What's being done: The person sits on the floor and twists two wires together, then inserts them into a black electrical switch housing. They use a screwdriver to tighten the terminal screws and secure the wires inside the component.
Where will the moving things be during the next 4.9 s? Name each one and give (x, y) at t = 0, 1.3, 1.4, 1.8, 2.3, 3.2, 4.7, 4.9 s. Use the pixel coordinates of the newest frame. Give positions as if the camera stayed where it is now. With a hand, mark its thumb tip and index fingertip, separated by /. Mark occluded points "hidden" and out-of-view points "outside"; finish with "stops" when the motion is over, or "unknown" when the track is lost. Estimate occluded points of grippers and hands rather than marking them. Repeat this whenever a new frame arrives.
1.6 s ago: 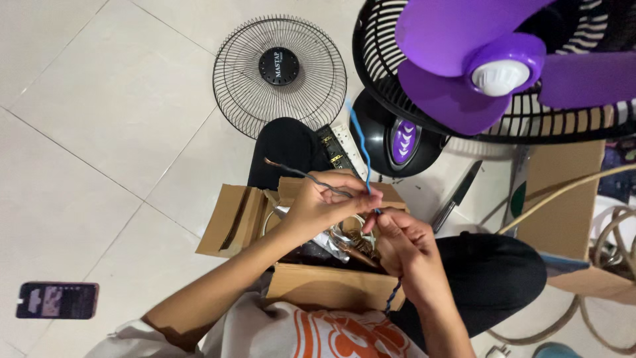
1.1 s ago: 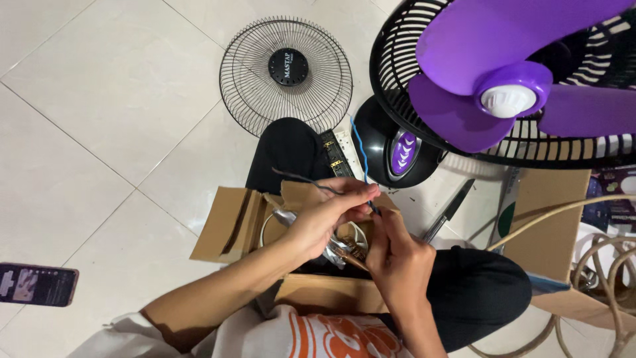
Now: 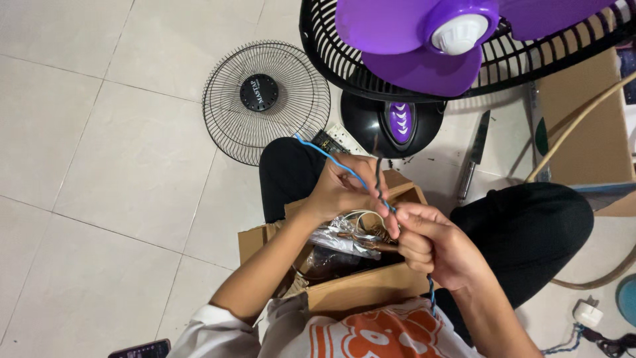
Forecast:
blue and black twisted wire pair: (393, 210) (385, 215) (383, 211) (388, 204) (392, 220) (379, 188) (402, 207) (392, 190)
left hand: (384, 211)/(369, 196) (368, 231)/(364, 156) (378, 219)/(366, 136) (386, 196)/(379, 147) (385, 207)/(387, 169) (366, 169)/(355, 169) (392, 176)/(391, 168) (389, 175)/(386, 170)
right hand: (404, 211)/(401, 234) (398, 215)/(397, 240) (394, 212)/(392, 235) (401, 210)/(393, 230) (408, 222)/(402, 247) (391, 203)/(388, 193) (443, 181)/(419, 187) (384, 193)/(382, 178)

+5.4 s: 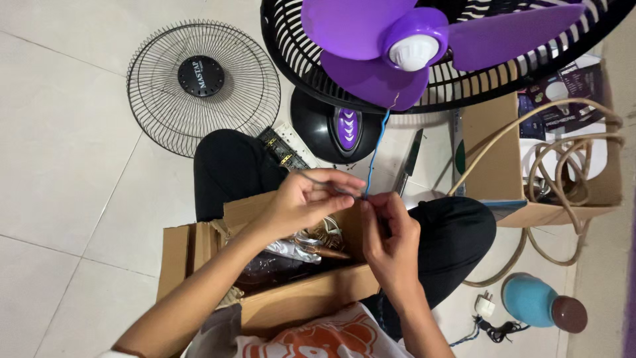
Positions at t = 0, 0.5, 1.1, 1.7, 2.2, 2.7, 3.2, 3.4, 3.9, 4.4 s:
blue and black twisted wire pair: (366, 198) (351, 211) (354, 207) (367, 201) (357, 196) (353, 205) (346, 200) (345, 218) (351, 221) (361, 231)
left hand: (347, 203)/(357, 187) (343, 219)/(342, 148) (351, 199)/(323, 178) (349, 208)/(348, 186) (351, 198)/(349, 188) (347, 209)/(351, 194) (347, 197)/(344, 196) (339, 226)/(350, 208) (349, 212)/(347, 218) (353, 226)/(358, 209)
right hand: (364, 204)/(368, 207) (354, 216)/(353, 222) (352, 215)/(347, 235) (371, 207)/(366, 232) (357, 203)/(350, 216) (358, 212)/(362, 238) (349, 216)/(349, 223) (357, 222)/(361, 243) (371, 231)/(363, 228) (374, 233)/(386, 254)

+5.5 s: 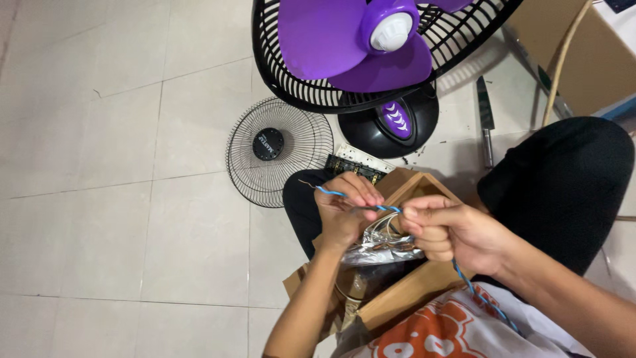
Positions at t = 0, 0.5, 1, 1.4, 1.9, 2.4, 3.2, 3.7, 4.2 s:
blue and black twisted wire pair: (396, 210) (398, 217) (386, 207) (380, 194) (373, 216) (383, 220) (390, 213) (403, 195) (385, 188)
left hand: (378, 214)/(363, 202) (386, 221)/(368, 214) (377, 193)/(376, 182) (331, 187)/(356, 185) (329, 183)/(339, 196) (366, 213)/(367, 187) (382, 226)/(382, 207) (404, 195)/(398, 189) (379, 186)/(377, 191)
right hand: (410, 213)/(419, 229) (414, 216)/(425, 240) (388, 219)/(390, 214) (383, 205)/(379, 221) (384, 227)/(380, 237) (400, 223)/(411, 252) (406, 213)/(413, 244) (417, 197)/(420, 223) (398, 197)/(403, 198)

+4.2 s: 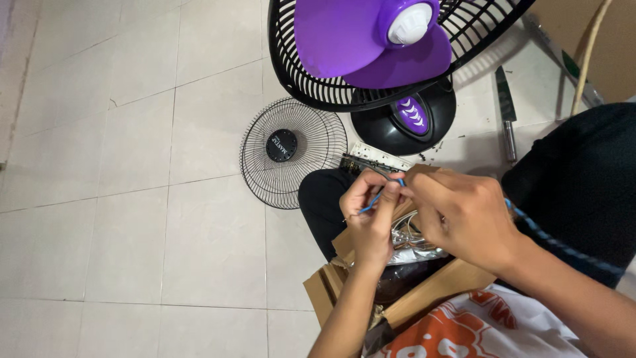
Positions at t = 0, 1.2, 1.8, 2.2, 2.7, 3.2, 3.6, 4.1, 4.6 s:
blue and black twisted wire pair: (402, 183) (404, 178) (409, 194) (402, 199) (426, 180) (424, 173) (421, 163) (423, 155) (430, 174)
left hand: (396, 181)/(394, 187) (397, 180)/(387, 181) (391, 178)/(398, 178) (401, 203)/(381, 189) (416, 183)/(372, 157) (407, 169)/(396, 174) (409, 172)/(396, 168) (397, 171)/(397, 169) (403, 153)/(406, 150)
right hand: (417, 191)/(422, 192) (425, 191)/(418, 188) (418, 193)/(424, 217) (414, 200)/(403, 217) (435, 180)/(431, 176) (438, 176)/(434, 177) (438, 170)/(433, 169) (429, 163)/(426, 161) (434, 170)/(439, 175)

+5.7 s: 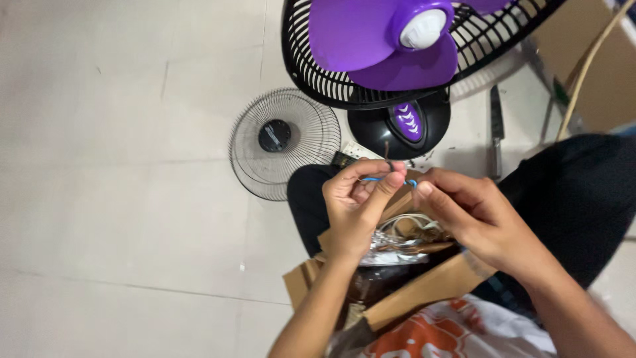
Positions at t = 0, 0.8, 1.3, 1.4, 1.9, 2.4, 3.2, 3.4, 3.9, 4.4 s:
blue and black twisted wire pair: (412, 184) (368, 179) (386, 201) (385, 205) (418, 207) (439, 211) (439, 194) (444, 186) (465, 190) (457, 180)
black power strip housing with brass contacts: (338, 168) (338, 168) (338, 168) (338, 168) (338, 168) (338, 168) (335, 170) (335, 169) (326, 157) (290, 154)
left hand: (400, 176)/(395, 168) (355, 171)/(359, 166) (381, 199)/(364, 200) (373, 192)/(373, 195) (399, 210)/(399, 209) (448, 200)/(409, 195) (346, 189)/(356, 165) (347, 186)/(355, 167) (344, 172)/(345, 149) (314, 131)/(297, 148)
right hand: (421, 189)/(417, 206) (371, 183)/(373, 183) (395, 206)/(387, 207) (396, 207)/(393, 214) (426, 207)/(422, 214) (445, 214)/(438, 225) (441, 199)/(439, 210) (446, 195)/(441, 209) (462, 197)/(458, 210) (458, 190)/(444, 195)

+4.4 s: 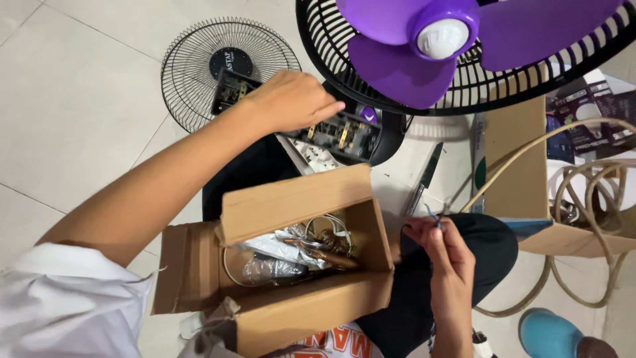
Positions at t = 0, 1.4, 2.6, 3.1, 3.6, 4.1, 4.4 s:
blue and black twisted wire pair: (437, 223) (424, 220) (372, 254) (363, 255) (363, 263) stops
black power strip housing with brass contacts: (298, 117) (348, 129) (329, 167) stops
left hand: (339, 109)/(308, 115) (301, 124)/(401, 115) (286, 143)/(364, 142) (290, 142)/(367, 144) stops
right hand: (435, 232)/(419, 229) (440, 217)/(424, 213) (371, 259)/(355, 271) (364, 260)/(352, 284) (366, 271)/(353, 297) stops

